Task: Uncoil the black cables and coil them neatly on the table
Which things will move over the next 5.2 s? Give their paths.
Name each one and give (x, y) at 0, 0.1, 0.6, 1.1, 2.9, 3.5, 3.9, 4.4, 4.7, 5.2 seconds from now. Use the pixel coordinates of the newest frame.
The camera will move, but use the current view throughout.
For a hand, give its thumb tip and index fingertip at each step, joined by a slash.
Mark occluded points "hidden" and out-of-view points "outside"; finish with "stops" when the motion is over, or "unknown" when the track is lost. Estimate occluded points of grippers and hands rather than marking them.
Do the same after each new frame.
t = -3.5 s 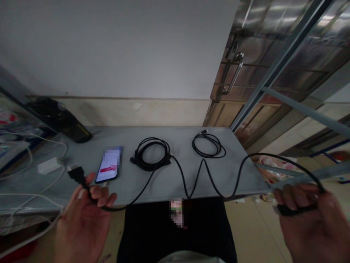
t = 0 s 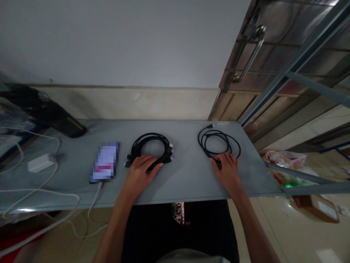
black HDMI cable: (218, 144) (219, 144) (219, 149) (213, 187) hidden (199, 192) (201, 185) (200, 173) (212, 164) (219, 183)
left hand: (161, 164)/(159, 161) (161, 164)/(159, 161) (161, 165)/(159, 161) (185, 193)/(182, 174) (196, 215)/(195, 190) (186, 209)/(195, 204) (195, 186)/(203, 178) (202, 174)/(205, 165) (209, 201)/(207, 176) (201, 200)/(207, 178)
right hand: (211, 160)/(215, 161) (211, 160)/(215, 163) (210, 162)/(213, 164) (215, 216)/(212, 209) unknown

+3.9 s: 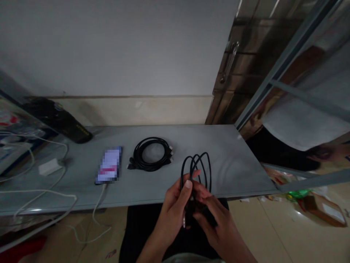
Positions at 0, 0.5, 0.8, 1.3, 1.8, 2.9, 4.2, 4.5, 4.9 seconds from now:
black HDMI cable: (196, 179) (196, 170) (206, 162) (211, 177) (209, 175) (202, 166) (208, 179) (199, 186) (185, 187)
left hand: (190, 179)/(199, 174) (197, 169)/(201, 163) (205, 195)/(203, 173) (197, 194)/(203, 174) (188, 194)/(195, 179) (141, 176)/(153, 175) (149, 197)/(145, 199) (165, 202)/(164, 208) (179, 196)/(177, 200)
right hand: (196, 214)/(191, 201) (192, 196)/(187, 192) (202, 178)/(196, 180) (198, 183)/(191, 182) (206, 182)/(200, 187) unknown

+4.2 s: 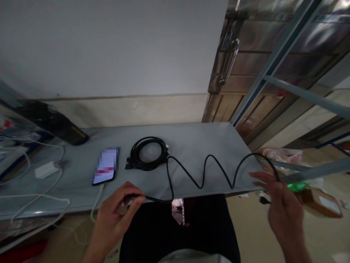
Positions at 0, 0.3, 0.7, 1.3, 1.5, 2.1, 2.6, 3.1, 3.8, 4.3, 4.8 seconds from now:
black HDMI cable: (203, 175) (194, 183) (181, 185) (192, 197) (190, 174) (189, 171) (189, 173) (153, 154) (153, 152) (150, 152) (148, 152)
left hand: (144, 196)/(141, 198) (161, 200)/(160, 205) (174, 193)/(172, 197) (198, 211)/(197, 176) (191, 173)/(188, 178) (190, 169)/(180, 177) (174, 166)/(178, 184) (158, 165)/(144, 171) (152, 156)/(149, 160) (143, 152)/(142, 159) (137, 147)/(136, 143)

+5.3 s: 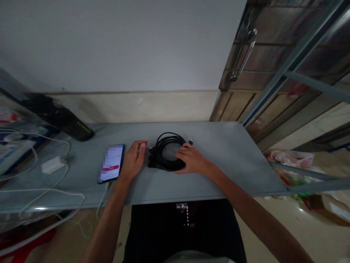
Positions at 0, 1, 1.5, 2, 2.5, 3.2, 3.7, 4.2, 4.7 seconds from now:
black HDMI cable: (169, 150) (197, 148) stops
coiled black cable bundle: (168, 155) (195, 154) stops
left hand: (144, 145)/(148, 143) (148, 147)/(149, 148) stops
right hand: (172, 173)/(176, 161) (221, 128)/(222, 140) (226, 126)/(226, 138) stops

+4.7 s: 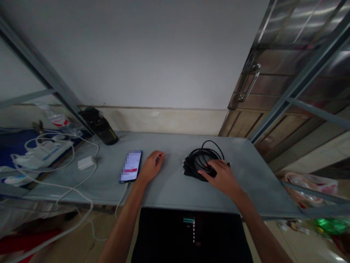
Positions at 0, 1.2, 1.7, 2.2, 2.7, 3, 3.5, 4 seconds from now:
black HDMI cable: (206, 160) (233, 156) (233, 155) (247, 153) (303, 147) (224, 162) (189, 190) (187, 190)
coiled black cable bundle: (203, 164) (231, 159) (231, 160) stops
left hand: (165, 155)/(165, 157) (165, 156)/(166, 158) (165, 156)/(165, 158) (165, 156)/(166, 158) (165, 157)/(166, 156) (175, 182)/(177, 175) (166, 208)/(176, 215) (154, 193)/(157, 174)
right hand: (202, 170)/(207, 168) (224, 171)/(228, 166) (226, 170)/(228, 166) (253, 158)/(249, 166) outside/(318, 189) (238, 169)/(231, 185) (197, 187)/(194, 197) (225, 186)/(213, 190)

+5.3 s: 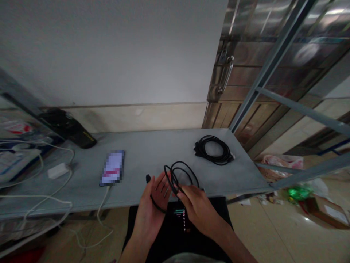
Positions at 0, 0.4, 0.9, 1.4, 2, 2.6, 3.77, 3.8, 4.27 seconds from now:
black HDMI cable: (178, 181) (172, 179) (170, 166) (161, 160) (165, 153) (163, 152) (161, 159) stops
left hand: (156, 178)/(165, 172) (160, 175)/(162, 169) (167, 170)/(163, 163) (154, 163)/(145, 157) (149, 161)/(157, 169) (155, 162)/(152, 171) (165, 172)/(168, 169) stops
right hand: (178, 194)/(173, 192) (159, 206)/(165, 195) (165, 190)/(168, 183) (173, 174)/(169, 169) (175, 166)/(173, 163) (173, 168)/(172, 163) (208, 161)/(208, 156) (208, 161)/(208, 156) (213, 157)/(213, 157)

